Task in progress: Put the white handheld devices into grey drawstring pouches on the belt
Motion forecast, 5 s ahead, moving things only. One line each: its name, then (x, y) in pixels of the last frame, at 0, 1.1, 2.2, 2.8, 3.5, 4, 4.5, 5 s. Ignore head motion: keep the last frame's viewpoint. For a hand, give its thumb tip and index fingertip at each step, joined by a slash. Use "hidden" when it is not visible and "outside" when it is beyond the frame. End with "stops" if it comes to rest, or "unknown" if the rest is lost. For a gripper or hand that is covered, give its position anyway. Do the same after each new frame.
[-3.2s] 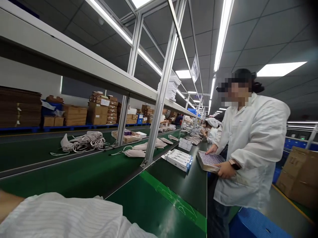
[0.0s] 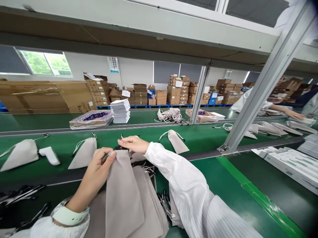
white handheld device: (50, 155) (50, 155) (50, 155) (50, 155) (110, 148) (125, 144) hidden hidden
grey drawstring pouch: (123, 195) (121, 160) (162, 145) stops
grey drawstring pouch: (147, 205) (147, 205) (142, 210) (143, 207) (138, 213) (138, 197) (137, 190) (132, 194)
left hand: (116, 153)/(116, 155) (114, 151)/(114, 150) (134, 174)/(136, 171) (134, 175)/(135, 178) (135, 172)/(136, 176) (126, 162)/(128, 162) (126, 161)/(122, 168) (117, 154)/(121, 158)
right hand: (117, 142)/(121, 149) (120, 144)/(119, 138) (137, 179)/(138, 169) (138, 178)/(143, 174) (114, 152)/(115, 143) (127, 134)/(128, 133) (133, 137)/(134, 139) (129, 169)/(123, 163)

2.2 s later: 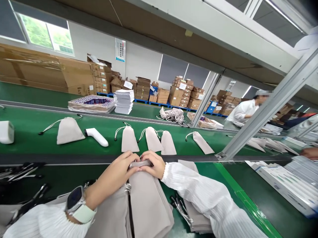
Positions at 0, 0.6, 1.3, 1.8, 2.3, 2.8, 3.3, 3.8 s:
white handheld device: (97, 137) (97, 137) (116, 135) (139, 133) hidden hidden hidden hidden
grey drawstring pouch: (148, 202) (149, 199) (149, 203) (154, 188) (155, 181) (155, 184) (158, 144) (197, 144)
grey drawstring pouch: hidden hidden hidden hidden (167, 217) (167, 217) (145, 182) (146, 181)
left hand: (139, 166)/(140, 163) (138, 166)/(138, 170) (141, 163)/(142, 168) (133, 152)/(134, 153) (135, 151)/(129, 157) (129, 142)/(131, 147) (132, 159)/(124, 165) unknown
right hand: (140, 171)/(141, 161) (141, 170)/(145, 167) (116, 141)/(117, 131) (137, 124)/(136, 123) (141, 128)/(141, 130) (138, 159)/(131, 153) (150, 135)/(151, 125) (133, 160)/(137, 156)

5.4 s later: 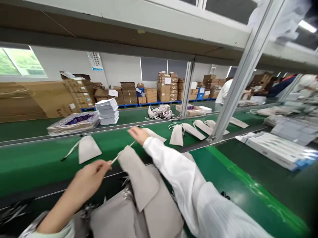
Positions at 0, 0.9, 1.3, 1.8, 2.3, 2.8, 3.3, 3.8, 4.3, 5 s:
grey drawstring pouch: (139, 177) (126, 154) (152, 152) stops
grey drawstring pouch: (113, 218) (113, 218) (113, 218) (113, 218) outside outside (114, 237) outside outside (114, 230)
left hand: (116, 163)/(111, 169) (122, 209)/(123, 188) (93, 207)/(88, 189) outside/(109, 208) (117, 193)/(117, 188) (119, 195)/(118, 190) (114, 191)/(116, 188) (114, 191)/(117, 187) (113, 192)/(117, 186) (112, 194)/(117, 187)
right hand: (127, 134)/(127, 137) (143, 137)/(148, 130) (138, 144)/(138, 139) (137, 138)/(136, 135) (118, 180)/(117, 186) (121, 183)/(119, 181) (120, 186)/(117, 184) (120, 185)/(117, 187) (120, 184)/(116, 184) (119, 185)/(115, 185)

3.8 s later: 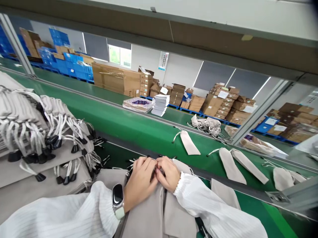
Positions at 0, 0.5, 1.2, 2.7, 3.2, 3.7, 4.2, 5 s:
grey drawstring pouch: (148, 215) (146, 210) (150, 204) (149, 205) stops

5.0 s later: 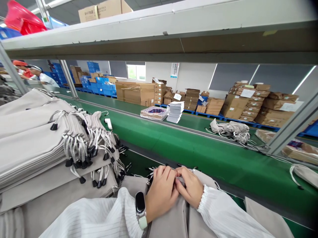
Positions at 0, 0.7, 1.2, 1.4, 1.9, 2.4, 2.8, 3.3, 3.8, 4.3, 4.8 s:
white handheld device: (108, 123) (108, 123) (108, 123) (108, 123) (108, 123) (108, 123) (108, 123) (131, 132) (162, 136) (201, 148) hidden
grey drawstring pouch: (170, 220) (170, 221) (171, 222) (174, 219) (174, 221) (174, 222) (179, 220) (177, 218) (175, 217) (184, 218) (170, 212)
left hand: (174, 183)/(177, 182) (175, 184)/(178, 182) (175, 183)/(175, 184) (177, 186)/(172, 190) (178, 190)/(171, 194) (178, 185)/(174, 193) (181, 196)/(181, 197) (185, 192)/(182, 192) (174, 180)/(178, 187) (174, 169)/(177, 172) (169, 158)/(170, 163)
right hand: (179, 180)/(176, 177) (179, 180)/(178, 178) (177, 181)/(177, 184) (182, 169)/(183, 184) (181, 172)/(184, 186) (180, 172)/(188, 186) (167, 148)/(169, 157) (141, 140)/(141, 130) (175, 146)/(183, 123) (187, 152)/(195, 123) (179, 150)/(171, 162)

